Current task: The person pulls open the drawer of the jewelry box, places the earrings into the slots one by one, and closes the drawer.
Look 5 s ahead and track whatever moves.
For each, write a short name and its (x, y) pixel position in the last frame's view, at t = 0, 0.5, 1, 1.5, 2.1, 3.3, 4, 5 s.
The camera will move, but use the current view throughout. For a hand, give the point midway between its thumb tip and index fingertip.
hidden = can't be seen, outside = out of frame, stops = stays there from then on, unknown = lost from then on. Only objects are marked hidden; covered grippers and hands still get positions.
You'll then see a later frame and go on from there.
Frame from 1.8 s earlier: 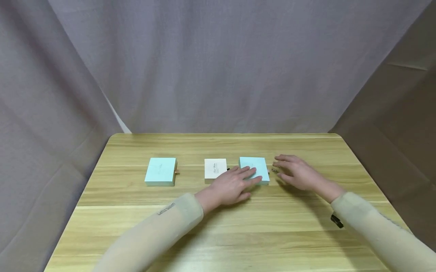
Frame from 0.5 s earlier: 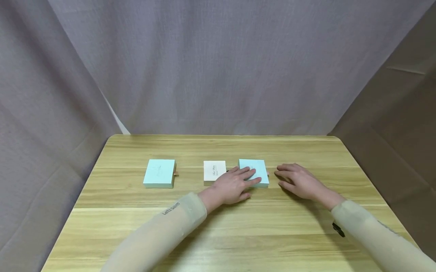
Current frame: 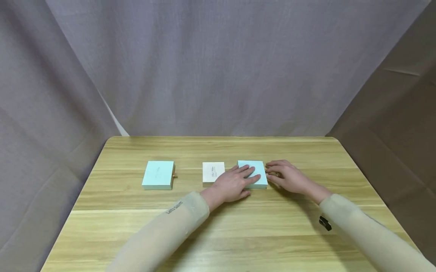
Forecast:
right hand: (274, 173) (273, 174) (273, 174) (275, 174) (282, 174) (291, 171) stops

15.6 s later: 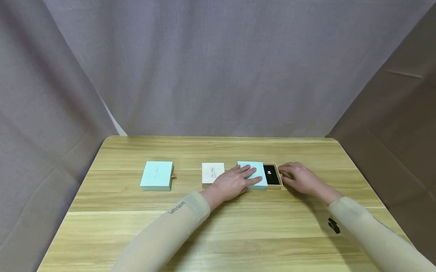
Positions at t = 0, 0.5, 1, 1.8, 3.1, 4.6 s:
right hand: (285, 172) (283, 174) (284, 177) (288, 180) stops

